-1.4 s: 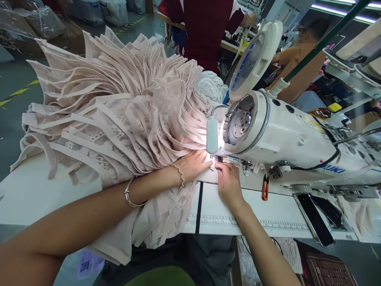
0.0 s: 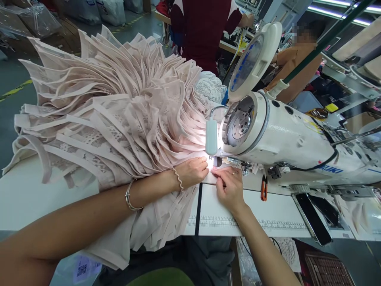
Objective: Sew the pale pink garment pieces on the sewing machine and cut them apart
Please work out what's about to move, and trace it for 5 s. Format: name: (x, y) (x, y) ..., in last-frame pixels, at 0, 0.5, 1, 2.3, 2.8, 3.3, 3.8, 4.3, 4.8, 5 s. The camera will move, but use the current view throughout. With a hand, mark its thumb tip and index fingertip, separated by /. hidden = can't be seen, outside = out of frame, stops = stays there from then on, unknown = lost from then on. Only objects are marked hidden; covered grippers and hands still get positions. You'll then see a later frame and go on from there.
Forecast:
pale pink garment piece: (183, 157) (181, 157) (182, 156) (186, 150) (187, 143) stops
left hand: (208, 168)/(204, 172) (198, 169)/(206, 169) (197, 169)/(207, 168) (204, 159)/(202, 161) (207, 160)/(206, 155) (206, 160)/(209, 153) (205, 161)/(208, 153) (205, 161)/(208, 152) (205, 161)/(208, 154) (206, 156)/(207, 152)
right hand: (221, 176)/(212, 172) (222, 174)/(209, 174) (221, 175)/(208, 174) (225, 171)/(216, 159) (224, 170)/(214, 165) (225, 171)/(213, 160) (226, 172)/(213, 160) (224, 172)/(212, 159) (223, 172)/(212, 158) (220, 168)/(212, 158)

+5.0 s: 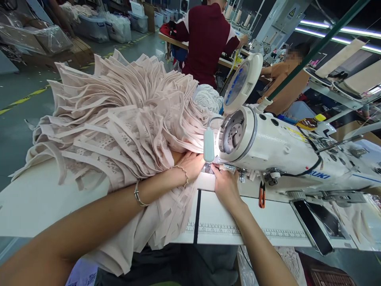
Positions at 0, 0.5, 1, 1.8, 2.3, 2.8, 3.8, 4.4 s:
pale pink garment piece: hidden (177, 179) (191, 170) (181, 167) (183, 174) (180, 171) stops
left hand: (204, 163)/(205, 159) (192, 183)/(189, 182) (158, 255)/(168, 246) (196, 172)/(197, 173) (212, 199)/(216, 191) (201, 183)/(207, 175) (203, 185)/(211, 181) (203, 180)/(201, 186)
right hand: (219, 175)/(211, 165) (206, 179)/(198, 172) (213, 184)/(213, 180) (219, 178)/(219, 185) (224, 178)/(221, 181) (229, 182)/(222, 180) (212, 181)/(211, 179) (216, 179)/(208, 171)

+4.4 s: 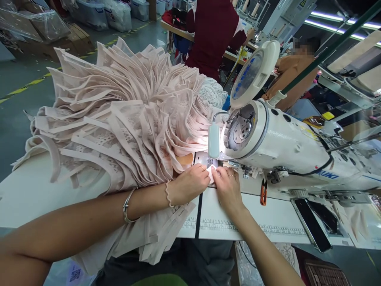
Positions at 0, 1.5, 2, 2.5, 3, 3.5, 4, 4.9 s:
pale pink garment piece: (180, 169) (178, 164) (179, 159) (181, 159) (181, 158) (181, 156) (183, 158) (182, 160)
left hand: (205, 176)/(203, 183) (210, 175)/(214, 173) (203, 168)/(202, 174) (206, 168)/(203, 171) (204, 168)/(207, 168) (205, 168)/(206, 168) (205, 171)/(209, 173) (204, 173)/(203, 177)
right hand: (218, 176)/(210, 168) (225, 176)/(213, 163) (224, 174)/(211, 167) (223, 175)/(211, 167) (220, 174)/(215, 162) (217, 172)/(214, 162) (217, 175)/(213, 174) (220, 180)/(211, 176)

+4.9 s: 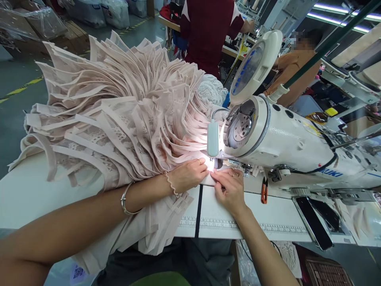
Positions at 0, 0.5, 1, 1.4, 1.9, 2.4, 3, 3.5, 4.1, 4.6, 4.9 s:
pale pink garment piece: (182, 159) (181, 157) (182, 156) (182, 153) (186, 147) (187, 145) (186, 143) (186, 141) (186, 140) (186, 135) (187, 134)
left hand: (204, 171)/(203, 175) (202, 171)/(208, 170) (204, 170)/(210, 167) (204, 167)/(204, 168) (205, 170)/(204, 162) (207, 162)/(205, 161) (206, 159)/(205, 160) (204, 156)/(203, 160) (204, 156)/(203, 160) (201, 149)/(203, 150) unknown
right hand: (220, 179)/(210, 174) (223, 177)/(210, 176) (222, 176)/(210, 171) (222, 175)/(210, 167) (224, 173)/(213, 162) (224, 171)/(213, 167) (226, 172)/(213, 162) (225, 174)/(214, 160) (225, 174)/(213, 159) (220, 169)/(213, 159) (215, 167)/(213, 159)

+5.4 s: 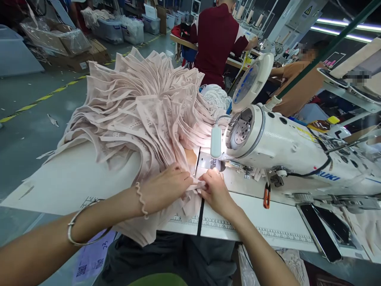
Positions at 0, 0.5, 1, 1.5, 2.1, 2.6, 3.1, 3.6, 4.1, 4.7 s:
pale pink garment piece: (174, 171) (182, 159) (180, 158) (184, 168) (182, 166) (183, 167) (183, 167) (182, 166) (181, 164) (181, 162)
left hand: (184, 187)/(181, 188) (193, 181)/(206, 177) (200, 168)/(202, 170) (210, 188)/(215, 183) (207, 177)/(213, 173) (207, 182)/(216, 178) (209, 179)/(215, 178) (212, 179)/(215, 177) (214, 178)/(217, 174) (213, 175)/(216, 173)
right hand: (202, 186)/(199, 182) (226, 176)/(226, 177) (238, 180)/(233, 177) (225, 175)/(221, 174) (220, 171)/(219, 172) (220, 175)/(218, 177) (218, 181)/(214, 171) (223, 176)/(214, 167) stops

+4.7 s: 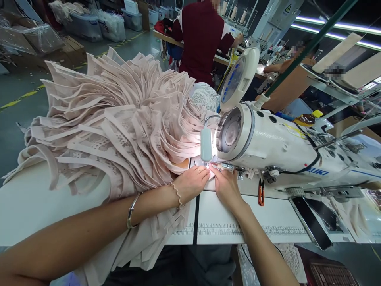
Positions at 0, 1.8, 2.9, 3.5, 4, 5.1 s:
pale pink garment piece: (173, 167) (176, 161) (179, 164) (177, 164) (176, 164) (180, 153)
left hand: (206, 177)/(210, 175) (202, 171)/(204, 171) (203, 176)/(203, 176) (197, 175)/(203, 175) (193, 174)/(204, 176) (201, 171)/(199, 170)
right hand: (218, 175)/(208, 165) (220, 177)/(210, 171) (213, 175)/(211, 180) (219, 181)/(207, 181) (218, 181)/(205, 180) (221, 179)/(206, 169)

